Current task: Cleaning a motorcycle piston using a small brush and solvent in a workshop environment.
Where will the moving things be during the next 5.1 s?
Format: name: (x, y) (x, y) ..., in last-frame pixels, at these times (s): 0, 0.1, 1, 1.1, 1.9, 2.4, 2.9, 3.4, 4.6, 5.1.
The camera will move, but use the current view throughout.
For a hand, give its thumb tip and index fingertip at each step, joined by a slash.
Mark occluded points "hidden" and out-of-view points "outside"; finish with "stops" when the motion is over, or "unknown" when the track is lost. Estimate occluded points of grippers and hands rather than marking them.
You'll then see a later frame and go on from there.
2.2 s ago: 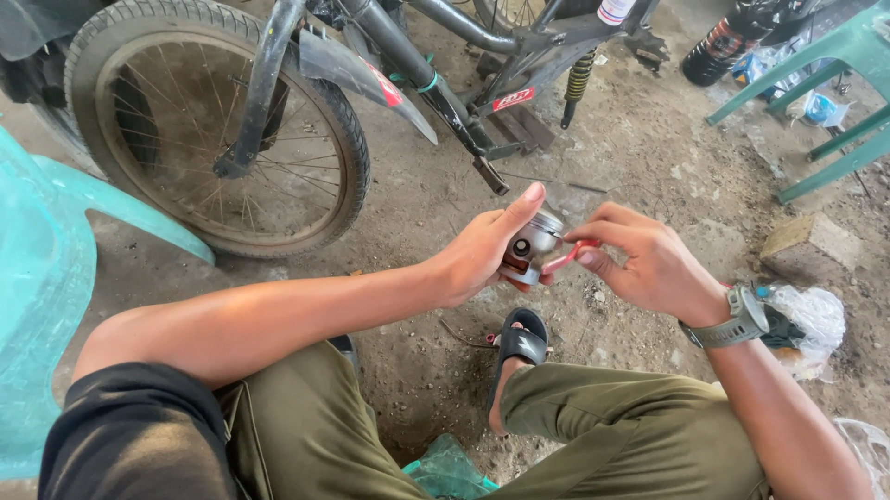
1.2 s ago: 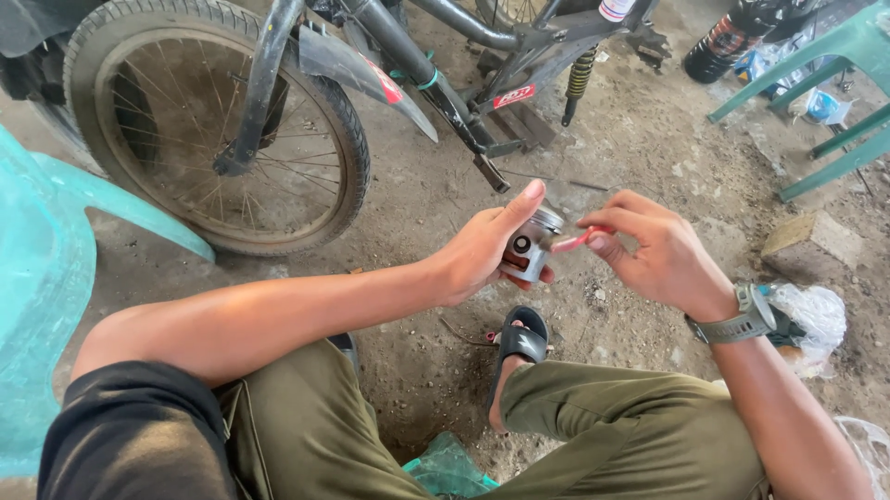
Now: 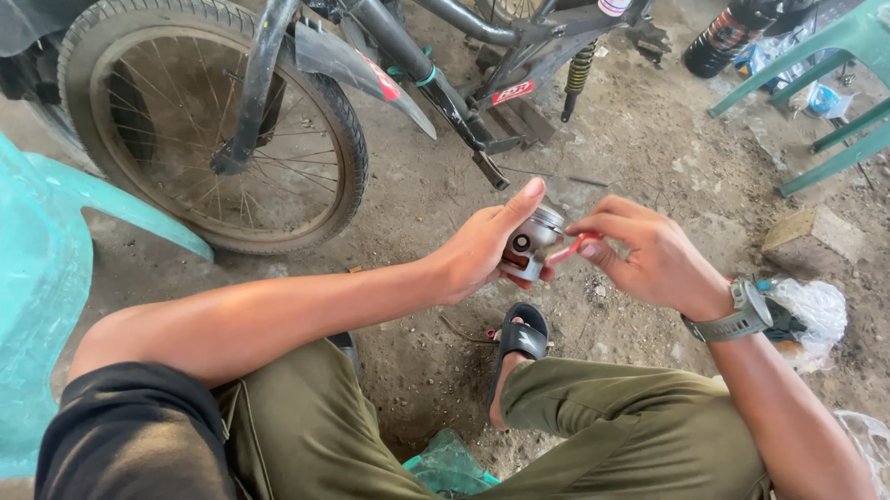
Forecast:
right hand: (578, 244)/(567, 238) (587, 235)/(579, 224) (576, 248)/(566, 238) (586, 234)/(576, 228) (581, 236)/(570, 232) (573, 247)/(563, 238) (577, 243)/(564, 236) (588, 231)/(572, 224) (581, 238)/(566, 231) (589, 230)/(576, 220)

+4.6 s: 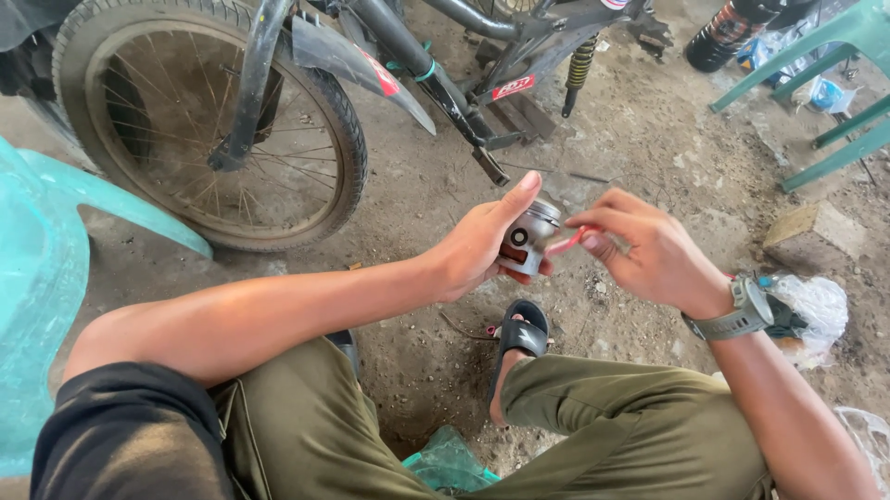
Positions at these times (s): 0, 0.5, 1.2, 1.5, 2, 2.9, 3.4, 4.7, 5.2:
small red brush: (576, 239) (580, 229) (569, 247) (569, 248) (581, 229) (563, 242) (566, 236) (564, 235) (558, 246)
left hand: (540, 174)/(552, 238) (543, 176)/(551, 237) (539, 174)/(553, 240) (540, 175)/(551, 238) (542, 174)/(553, 238) (527, 176)/(550, 238) (515, 186)/(539, 236) (521, 181)/(545, 234) (522, 181)/(547, 237)

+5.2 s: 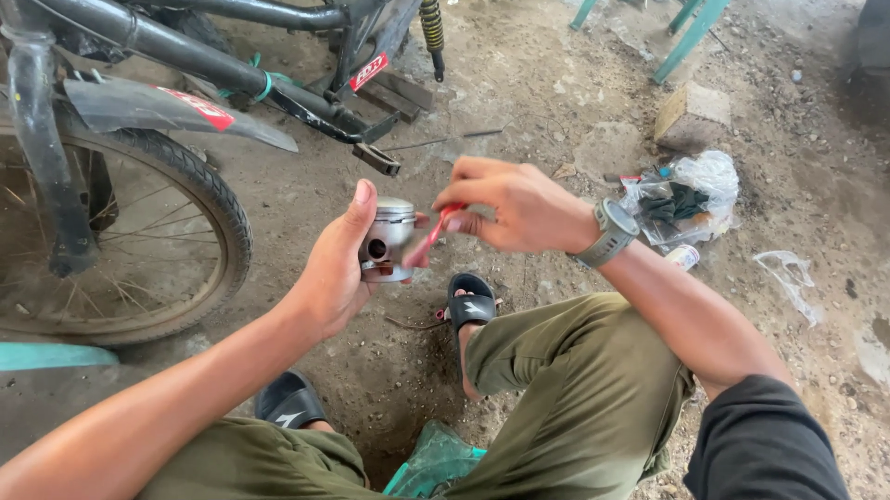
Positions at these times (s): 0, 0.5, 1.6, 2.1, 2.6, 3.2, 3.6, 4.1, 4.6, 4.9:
small red brush: (435, 232) (434, 232) (435, 228) (439, 213) (440, 216) (441, 215) (437, 233) (438, 222) (442, 213) (441, 213)
right hand: (439, 224)/(441, 216) (442, 222)/(440, 215) (445, 217)/(443, 206) (450, 202)/(450, 196) (450, 206)/(446, 190) (452, 208)/(448, 184) (446, 225)/(443, 204) (448, 214)/(447, 198) (454, 204)/(453, 190) (451, 206)/(453, 194)

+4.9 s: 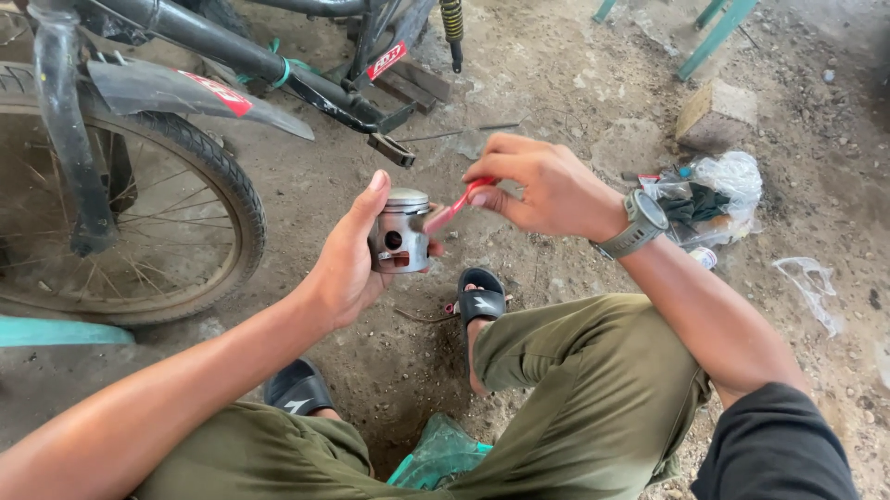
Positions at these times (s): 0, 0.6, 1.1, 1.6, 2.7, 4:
small red brush: (456, 206) (452, 220) (458, 206) (454, 208) (447, 227) (451, 205)
right hand: (467, 198)/(469, 187) (461, 208)/(464, 203) (469, 197)/(471, 185) (468, 200)/(471, 189) (458, 217)/(462, 205) (464, 197)/(464, 184)

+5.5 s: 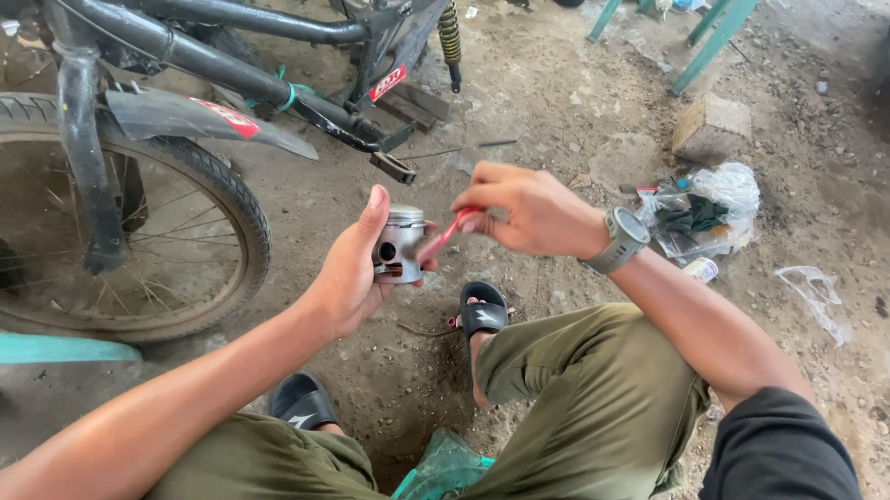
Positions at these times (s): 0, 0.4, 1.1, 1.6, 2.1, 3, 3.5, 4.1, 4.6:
left hand: (377, 188)/(431, 230) (377, 186)/(431, 226) (377, 187)/(431, 227) (378, 187)/(430, 229) (376, 189)/(425, 229) (367, 192)/(424, 232) (357, 190)/(417, 226) (362, 188)/(422, 226) (358, 188)/(412, 222)

